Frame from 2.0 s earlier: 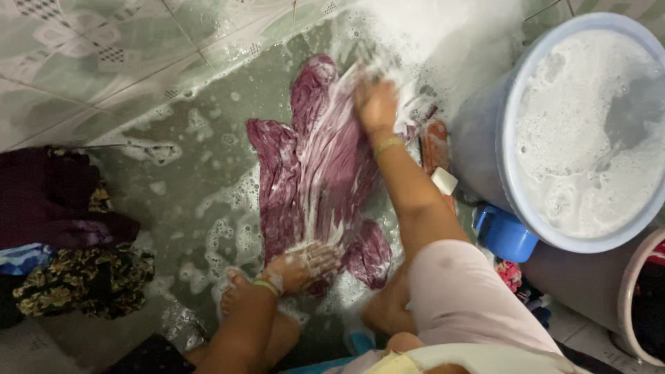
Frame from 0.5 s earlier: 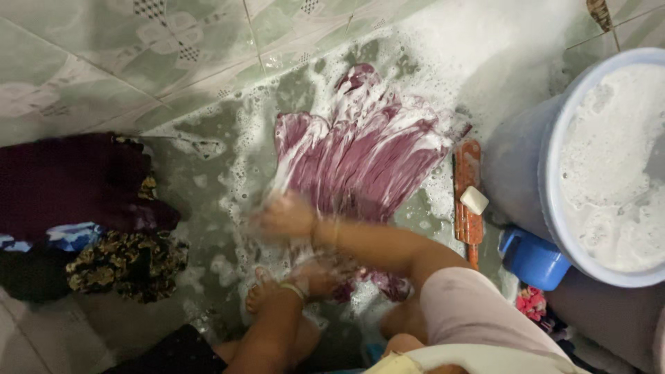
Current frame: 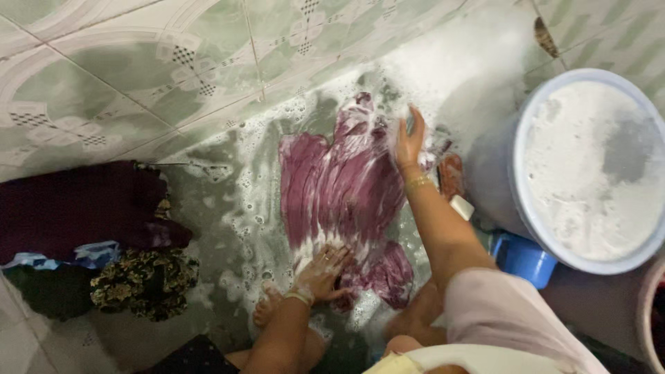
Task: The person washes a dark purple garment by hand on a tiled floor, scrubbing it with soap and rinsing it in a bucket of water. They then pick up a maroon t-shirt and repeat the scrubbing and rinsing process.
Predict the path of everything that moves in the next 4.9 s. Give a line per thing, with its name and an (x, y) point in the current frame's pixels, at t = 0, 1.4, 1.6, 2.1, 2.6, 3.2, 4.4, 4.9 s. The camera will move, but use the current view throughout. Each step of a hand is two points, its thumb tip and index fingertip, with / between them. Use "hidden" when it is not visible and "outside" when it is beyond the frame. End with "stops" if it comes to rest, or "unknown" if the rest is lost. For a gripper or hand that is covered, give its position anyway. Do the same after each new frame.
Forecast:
dark purple garment: (343, 197) (367, 219) (364, 220) (363, 219) (364, 219) (377, 212) (372, 171) (333, 173)
wooden washing paddle: (451, 179) (451, 179) (451, 179) (451, 179) (451, 179) (451, 179) (511, 176) (369, 204)
oval scrub brush: (408, 125) (428, 183) (435, 161) (419, 121) (426, 160) (433, 199) (442, 258) (442, 258)
left hand: (350, 290)/(351, 250) (340, 231)/(341, 211) (338, 255)/(334, 226) (333, 263)/(332, 230) (333, 263)/(331, 233) (340, 254)/(338, 231) (377, 214)/(386, 185) (295, 212)/(265, 199)
right hand: (395, 119)/(401, 110) (413, 184)/(429, 165) (417, 158)/(436, 136) (376, 149)/(380, 126) (373, 161)/(370, 138) (430, 195)/(439, 186) (468, 202)/(464, 201) (374, 222)/(381, 215)

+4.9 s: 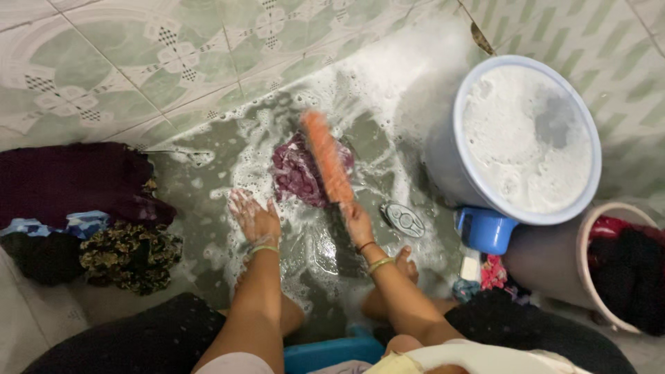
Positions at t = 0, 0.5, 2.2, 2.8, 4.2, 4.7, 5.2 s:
wooden washing paddle: (330, 166) (326, 168) (546, 11) (392, 38) (366, 148) (439, 212) (439, 212)
left hand: (270, 198)/(242, 189) (266, 163)/(246, 147) (314, 226)/(289, 179) (313, 224)/(287, 177) (308, 222)/(281, 176) (302, 222)/(278, 174) (307, 168)/(274, 158)
right hand: (342, 204)/(348, 199) (342, 203)/(353, 194) (475, 96)/(461, 95) (392, 133)/(385, 136) (392, 177)/(397, 194) (417, 249)/(418, 251) (483, 161)/(484, 154)

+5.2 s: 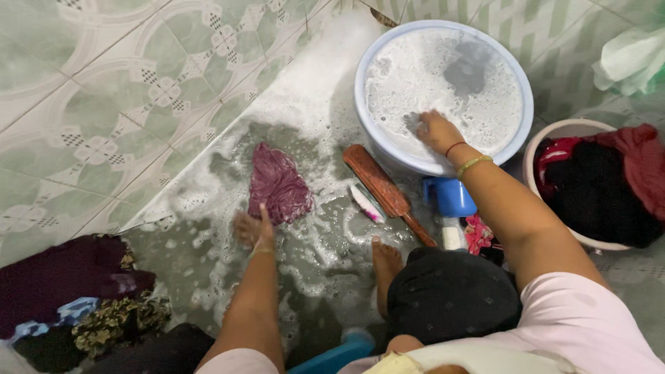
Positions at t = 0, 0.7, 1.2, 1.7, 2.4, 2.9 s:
dark purple garment: (276, 186) (433, 48) (424, 124) (427, 129) (432, 84) (441, 102)
left hand: (268, 203)/(237, 207) (400, 86)/(406, 48) (405, 128)/(411, 116) (409, 98)/(405, 89) (409, 126)/(413, 117) (400, 74)/(401, 63)
right hand: (418, 129)/(418, 122) (444, 135)/(446, 129) (434, 136)/(431, 118) (457, 114)/(450, 105) (425, 139)/(430, 134) (481, 85)/(484, 86)

